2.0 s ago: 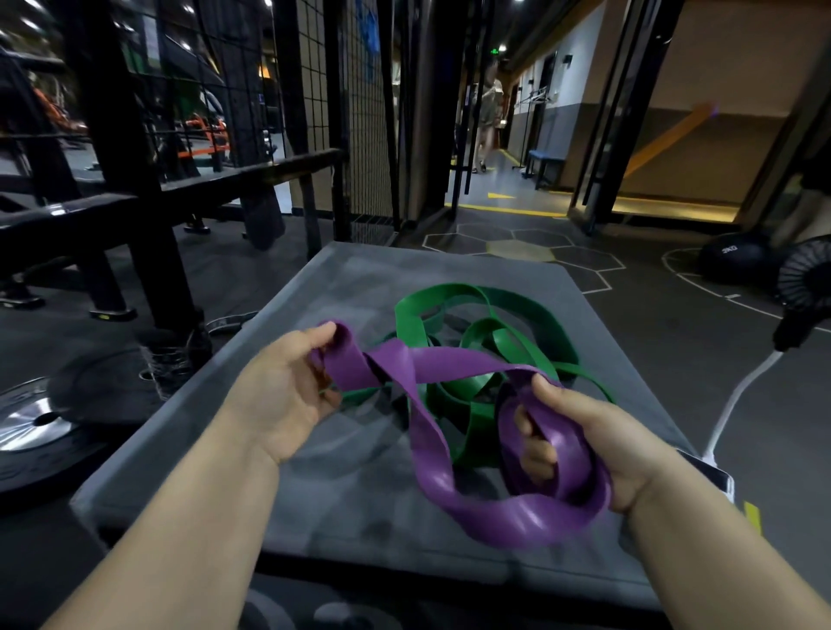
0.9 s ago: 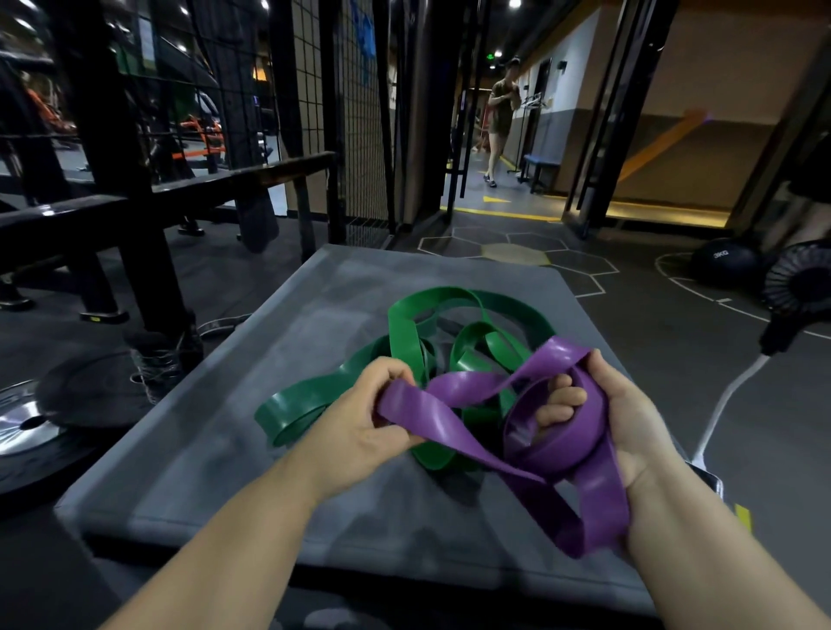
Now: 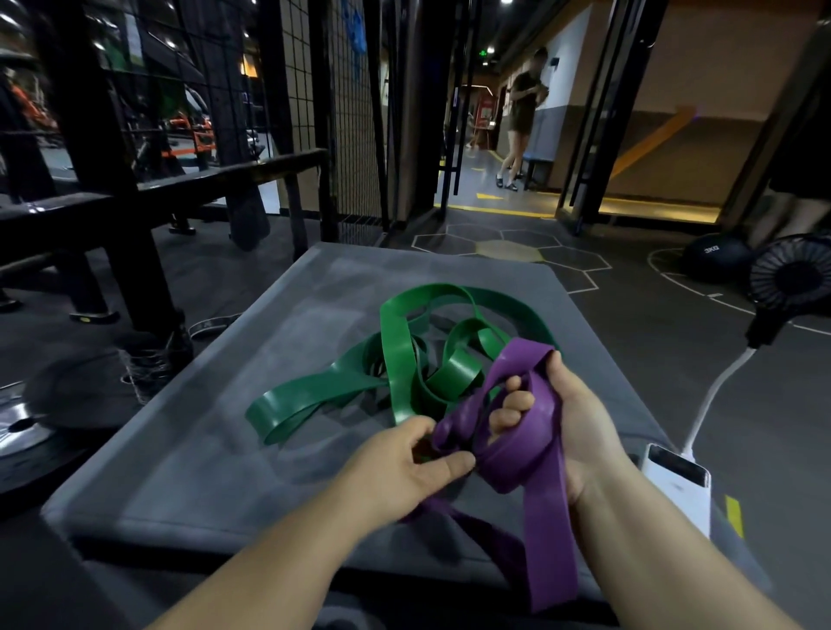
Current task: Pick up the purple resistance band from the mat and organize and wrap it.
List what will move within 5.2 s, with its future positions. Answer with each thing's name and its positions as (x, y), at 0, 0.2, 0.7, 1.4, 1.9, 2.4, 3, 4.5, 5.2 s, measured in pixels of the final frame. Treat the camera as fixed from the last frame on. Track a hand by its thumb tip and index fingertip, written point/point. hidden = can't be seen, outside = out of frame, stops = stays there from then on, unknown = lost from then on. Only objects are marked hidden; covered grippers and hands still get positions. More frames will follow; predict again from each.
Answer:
purple resistance band: (517, 448) (514, 444) (503, 435) (493, 450) (488, 468) (502, 454) (529, 452) (498, 445) (510, 394)
left hand: (480, 460)/(450, 450) (455, 468)/(450, 426) (410, 392)/(387, 391) (381, 374)/(397, 384) (447, 427)/(417, 395) (409, 409)/(427, 406) (437, 427)/(434, 441) (466, 440)/(470, 423) (472, 426)/(482, 433)
right hand: (544, 344)/(518, 381) (546, 341)/(518, 381) (535, 345)/(510, 401) (519, 370)/(474, 426) (503, 386)/(486, 447) (537, 377)/(521, 432) (568, 360)/(549, 413) (508, 384)/(491, 375) (554, 316)/(542, 322)

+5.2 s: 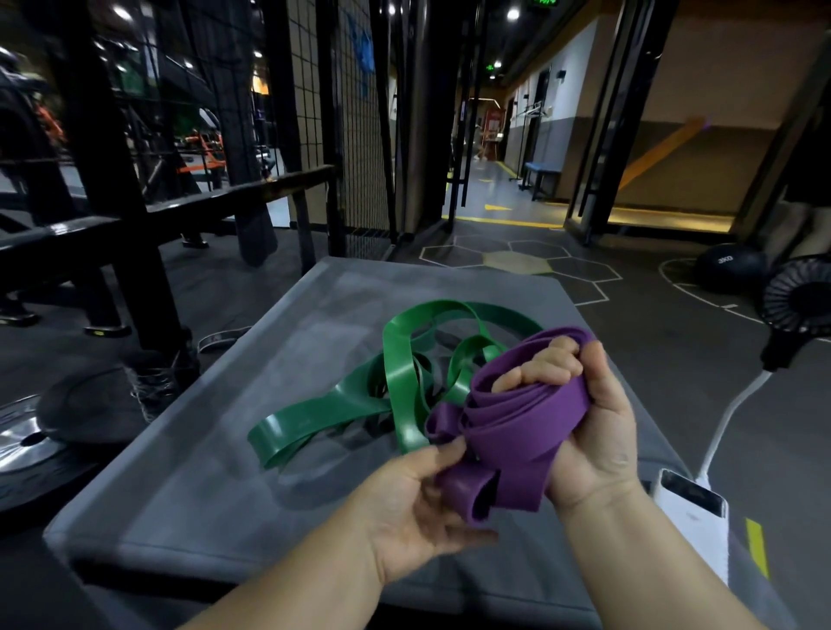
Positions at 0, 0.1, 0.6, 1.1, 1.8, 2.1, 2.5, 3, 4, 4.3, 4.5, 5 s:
purple resistance band: (513, 418) (512, 409) (556, 396) (574, 385) (566, 384) (595, 382) (556, 395) (582, 408) (564, 405) (544, 424) (517, 445) (501, 417)
left hand: (473, 452)/(485, 457) (476, 451)/(484, 446) (368, 431)/(361, 410) (377, 495)/(394, 419) (335, 405)/(342, 391) (316, 384)/(309, 377) (455, 465)/(440, 416) (472, 476)/(461, 423) (369, 383)/(367, 377) (401, 388)/(393, 385) (427, 400)/(413, 390) (353, 368)/(345, 362)
right hand: (557, 339)/(545, 344) (552, 337)/(535, 340) (597, 339)/(589, 332) (628, 339)/(613, 326) (614, 348)/(606, 340) (620, 358)/(613, 345) (570, 376)/(557, 360) (601, 387)/(584, 371) (611, 382)/(593, 367) (573, 392)/(559, 380) (544, 457)/(537, 434) (544, 437)/(524, 396)

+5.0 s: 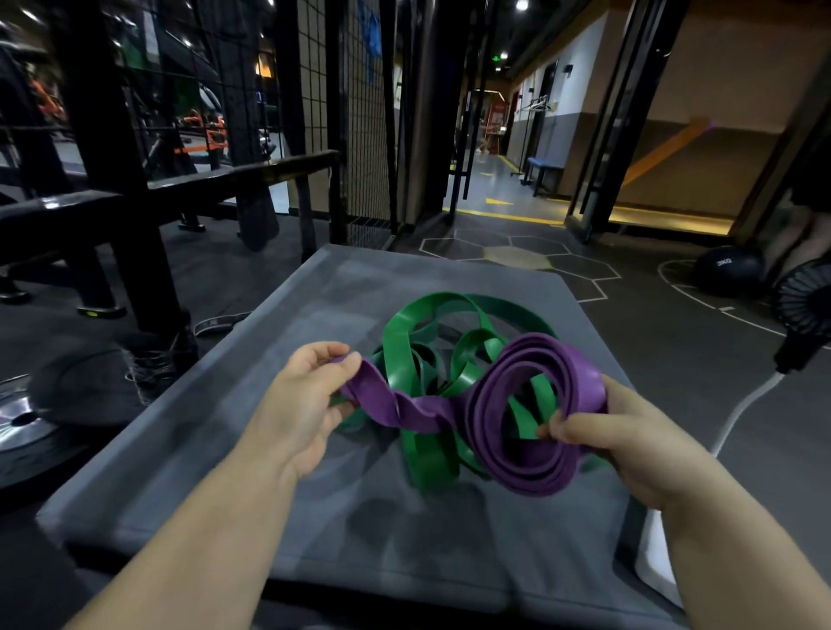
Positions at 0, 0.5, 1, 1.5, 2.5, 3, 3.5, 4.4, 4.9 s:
purple resistance band: (513, 413) (522, 406) (516, 397) (491, 484) (482, 507) (472, 507) (475, 502) (478, 498) (475, 486)
left hand: (360, 359)/(354, 352) (362, 356)/(347, 359) (333, 345)/(321, 357) (366, 367)/(346, 347) (472, 428)/(454, 405) (447, 386)/(464, 419) (476, 492)/(477, 410) (485, 490)/(472, 420) (470, 496)/(488, 425)
right hand: (558, 436)/(536, 393) (533, 404)/(559, 377) (567, 401)/(557, 343) (522, 463)/(474, 427) (479, 469)/(461, 421) (481, 463)/(465, 444) (459, 473)/(470, 417) (470, 464)/(472, 403) (476, 440)/(490, 400)

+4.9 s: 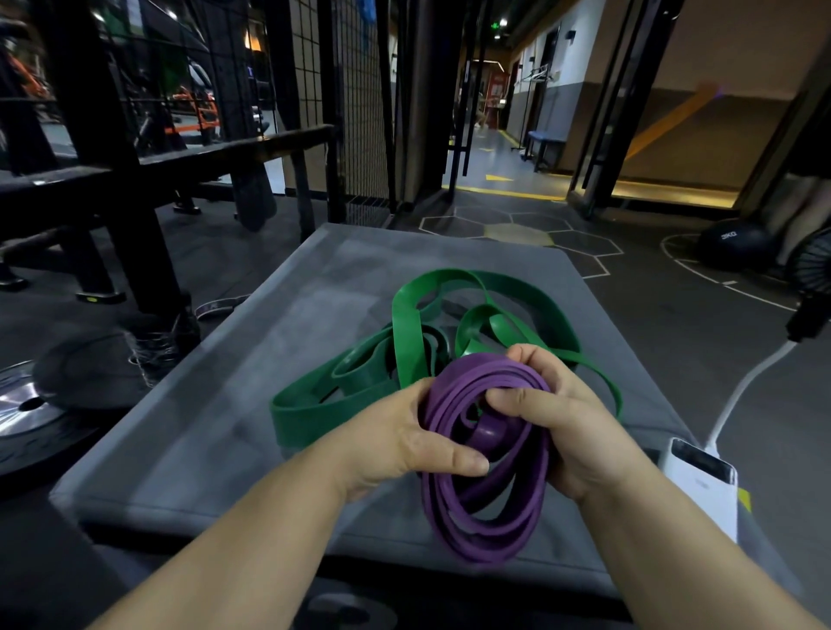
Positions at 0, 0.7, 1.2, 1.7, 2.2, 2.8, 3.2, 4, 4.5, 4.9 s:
purple resistance band: (486, 457) (496, 434) (494, 445) (491, 449) (481, 448) (454, 413) (456, 414) (455, 418) (456, 432) (446, 428)
left hand: (480, 468)/(497, 398) (463, 468)/(469, 393) (479, 483)/(474, 385) (499, 448)/(472, 346) (479, 425)/(471, 391) (447, 382)/(433, 356) (446, 382)/(437, 364) (448, 387)/(437, 360) (455, 407)/(440, 365) (443, 371)/(430, 358)
right hand: (487, 411)/(499, 373) (509, 410)/(500, 358) (506, 402)/(479, 391) (484, 426)/(475, 385) (492, 427)/(487, 362) (462, 440)/(455, 393) (479, 435)/(465, 414) (487, 461)/(454, 426) (484, 449)/(438, 412) (447, 402)/(437, 361)

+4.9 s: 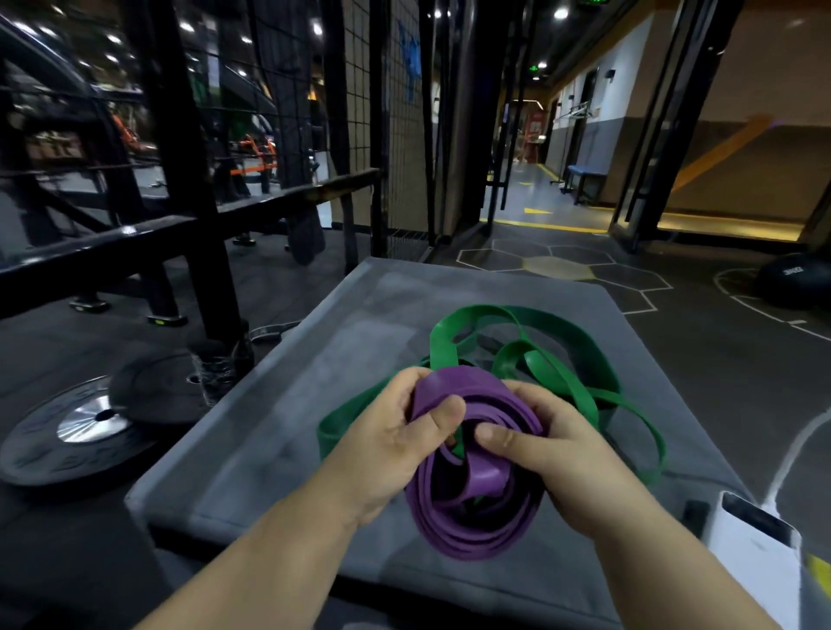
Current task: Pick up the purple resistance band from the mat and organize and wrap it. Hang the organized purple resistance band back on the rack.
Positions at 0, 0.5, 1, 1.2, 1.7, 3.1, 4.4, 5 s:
purple resistance band: (474, 462) (320, 481) (396, 482) (410, 479) (400, 477) hidden hidden hidden
left hand: (472, 408)/(460, 394) (327, 396)/(323, 401) (343, 408)/(347, 389) (394, 464)/(371, 393) (408, 503)/(376, 400) unknown
right hand: (476, 438)/(467, 397) (340, 412)/(367, 459) (406, 433)/(397, 423) (412, 427)/(398, 414) (394, 432)/(398, 412) unknown

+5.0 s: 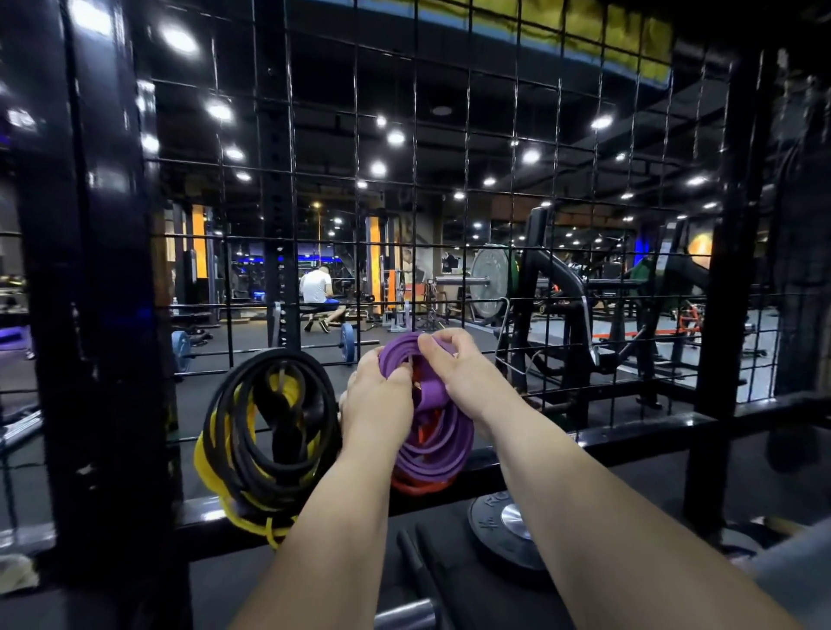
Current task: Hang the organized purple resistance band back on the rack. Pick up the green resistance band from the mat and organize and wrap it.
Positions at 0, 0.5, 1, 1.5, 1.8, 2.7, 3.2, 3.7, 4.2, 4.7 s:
left hand: (405, 358)/(394, 349) (399, 397)/(366, 373) (409, 447)/(363, 438) (462, 485)/(460, 510) (621, 518)/(610, 550) outside outside outside outside outside
right hand: (411, 330)/(418, 343) (433, 358)/(438, 351) (466, 399)/(466, 394) (524, 444)/(518, 451) (665, 498)/(661, 523) outside outside outside unknown

